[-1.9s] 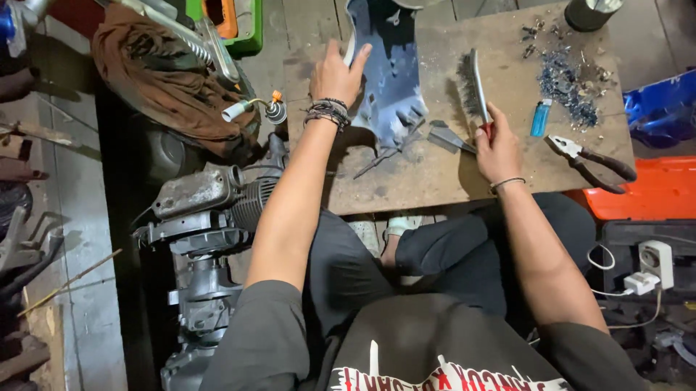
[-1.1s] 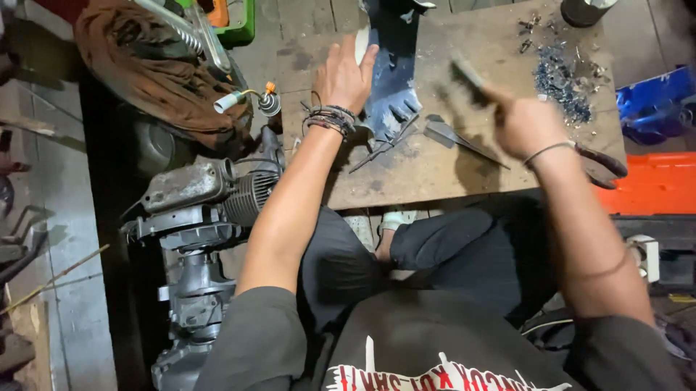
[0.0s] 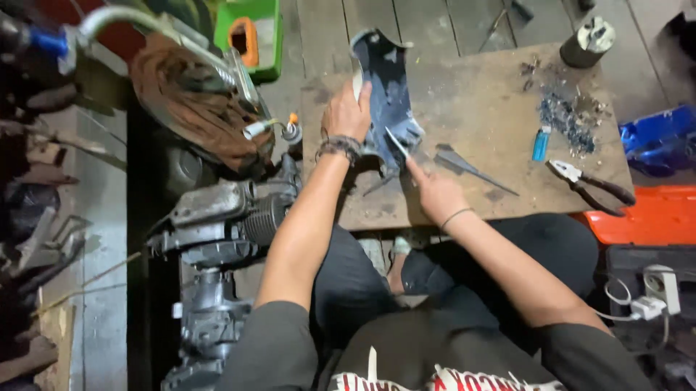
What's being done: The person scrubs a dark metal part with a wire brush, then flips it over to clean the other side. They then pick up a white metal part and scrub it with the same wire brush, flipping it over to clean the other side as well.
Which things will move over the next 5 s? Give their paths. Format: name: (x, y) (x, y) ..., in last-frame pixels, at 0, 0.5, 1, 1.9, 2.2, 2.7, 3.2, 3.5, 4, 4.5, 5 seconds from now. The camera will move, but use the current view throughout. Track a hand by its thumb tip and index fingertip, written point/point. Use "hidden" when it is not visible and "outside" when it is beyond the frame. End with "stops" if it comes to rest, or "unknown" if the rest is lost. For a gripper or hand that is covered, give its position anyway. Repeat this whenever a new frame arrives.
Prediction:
white metal handlebar cover with dark blue inside: (386, 100) (386, 109) (391, 111) (386, 127) (398, 132) (400, 140) (399, 141) (395, 148) stops
red-handled wire brush: (405, 154) (405, 177) (398, 163) (385, 126) (367, 114) (397, 104) (403, 85) (374, 101) (391, 120) (409, 109) (419, 114)
left hand: (367, 84)/(356, 89) (366, 90)/(349, 88) (376, 86)/(360, 79) (359, 98)/(357, 118) (366, 101)/(367, 122) (370, 102)/(366, 127) (369, 107)/(363, 127) (369, 113)/(361, 133) (373, 116)/(365, 130) (369, 118)/(360, 132) (371, 119)/(363, 136)
right hand: (422, 183)/(407, 160) (450, 191)/(426, 173) (438, 172)/(407, 154) (444, 158)/(442, 142) (441, 149)/(443, 142) (440, 130)/(454, 139) (466, 121)/(482, 127) (462, 133)/(479, 135) (473, 138)/(483, 132) (480, 128)/(489, 129) (487, 147)/(504, 139)

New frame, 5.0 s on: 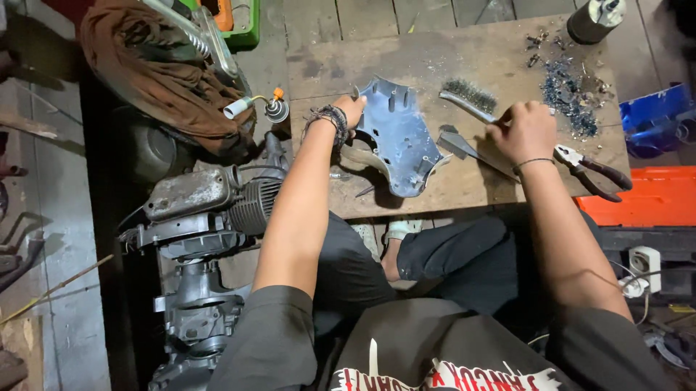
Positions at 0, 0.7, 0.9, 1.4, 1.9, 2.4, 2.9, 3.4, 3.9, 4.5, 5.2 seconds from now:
black wire brush: (468, 149) (454, 112) (423, 110) (430, 79) (447, 80) (413, 114) (419, 125) (421, 128) (412, 92) (405, 104) (460, 112)
right hand: (492, 129)/(511, 120) (468, 135)/(482, 128) (436, 126)/(444, 118) (445, 105)/(455, 98) (467, 99)/(474, 91) (445, 125)/(446, 124) (452, 124)/(463, 129) (448, 144)/(446, 137) (446, 102)/(446, 109) (431, 110)/(425, 104) (486, 126)/(473, 114)

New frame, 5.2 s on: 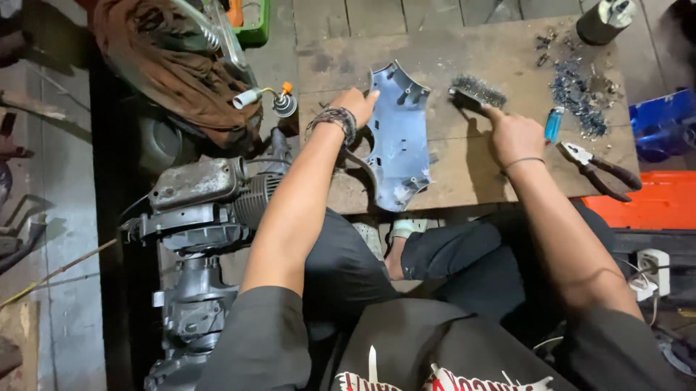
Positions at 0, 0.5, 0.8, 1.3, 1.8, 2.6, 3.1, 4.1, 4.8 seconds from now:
white metal handlebar cover with dark blue inside: (397, 135) (401, 129) (416, 94) (443, 66) (436, 111) (415, 122) (414, 126) (410, 121) (415, 119)
black wire brush: (472, 104) (474, 88) (502, 80) (516, 78) (515, 78) (496, 94) (493, 103) (461, 108) (436, 133)
left hand: (378, 94)/(362, 112) (379, 83)/(363, 83) (408, 69)/(385, 32) (428, 86)/(420, 41) (448, 144)/(463, 101) (405, 168)/(426, 136) (410, 168)/(420, 141) (370, 103)/(371, 91) (363, 68)/(385, 88)
right hand: (496, 121)/(483, 109) (492, 114)/(490, 102) (514, 110)/(510, 98) (523, 108)/(522, 99) (522, 109)/(521, 100) (508, 123)/(507, 111) (506, 128)/(504, 118) (485, 143)/(477, 124) (459, 154)/(456, 143)

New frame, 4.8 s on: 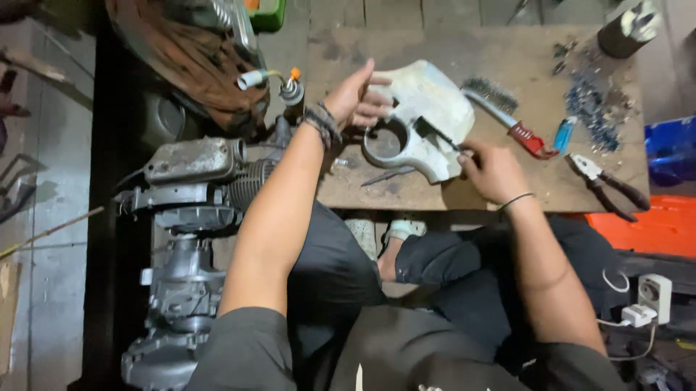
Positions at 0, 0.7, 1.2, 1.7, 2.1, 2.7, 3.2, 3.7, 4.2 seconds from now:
white metal handlebar cover with dark blue inside: (420, 117) (417, 123) (422, 133) (430, 144) (424, 129) (422, 124) (422, 124) (419, 124) (415, 125)
black wire brush: (440, 135) (449, 125) (455, 117) (520, 36) (459, 66) (449, 77) (442, 72) (453, 58) (416, 63)
left hand: (371, 59)/(392, 84) (390, 83)/(386, 99) (417, 83)/(403, 92) (448, 82)/(427, 95) (402, 74)/(387, 83) (396, 70)/(389, 80) (396, 73)/(389, 82) (383, 74)/(375, 85) (365, 81)/(361, 91)
right hand: (462, 158)/(461, 147) (485, 150)/(486, 137) (465, 144)/(462, 139) (564, 61)/(557, 60) (479, 91)/(480, 82) (469, 92)/(471, 98) (463, 90)/(459, 88) (472, 69)/(472, 76) (439, 75)/(440, 75)

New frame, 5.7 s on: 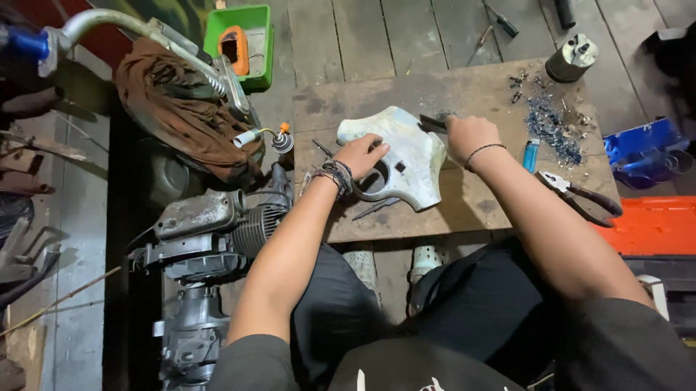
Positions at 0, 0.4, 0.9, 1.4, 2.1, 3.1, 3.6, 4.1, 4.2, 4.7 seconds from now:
black wire brush: (435, 124) (411, 147) (443, 123) (424, 133) (441, 136) (425, 146) (455, 111) (408, 130) (436, 110) (415, 97)
left hand: (389, 144)/(380, 140) (389, 145)/(380, 142) (379, 131)/(375, 124) (382, 135)/(379, 129) (387, 146)/(382, 139) (380, 146)/(375, 141) (376, 139)/(371, 135) (378, 138)/(372, 132) (379, 140)/(372, 133) (373, 144)/(367, 137)
right hand: (454, 136)/(451, 133) (428, 153)/(425, 150) (460, 136)/(460, 137) (440, 141)/(436, 137) (452, 150)/(455, 150) (440, 155)/(445, 159) (477, 122)/(482, 126) (419, 140)/(422, 141) (456, 121)/(459, 129) (433, 104)/(437, 111)

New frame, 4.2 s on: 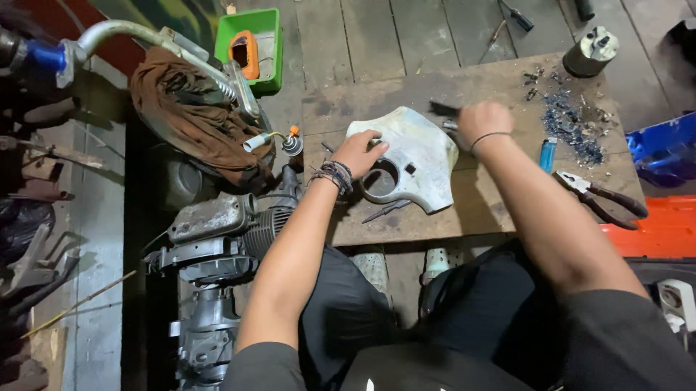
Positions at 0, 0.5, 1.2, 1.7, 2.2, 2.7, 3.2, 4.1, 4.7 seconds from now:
black wire brush: (446, 110) (425, 97) (447, 105) (469, 131) (461, 131) (439, 140) (442, 137) (459, 130) (455, 133)
left hand: (387, 142)/(381, 135) (382, 146)/(375, 139) (379, 137)/(371, 131) (411, 131)/(402, 123) (420, 137)/(406, 126) (411, 136)/(405, 125) (407, 150)/(403, 137) (419, 156)/(415, 141) (414, 157)/(412, 142)
right hand: (467, 121)/(470, 129) (443, 104)/(448, 112) (465, 116)/(470, 121) (486, 147)/(490, 150) (482, 143)/(483, 146) (456, 148)/(456, 143) (459, 150)/(452, 140) (473, 144)/(476, 143) (469, 145)/(471, 147)

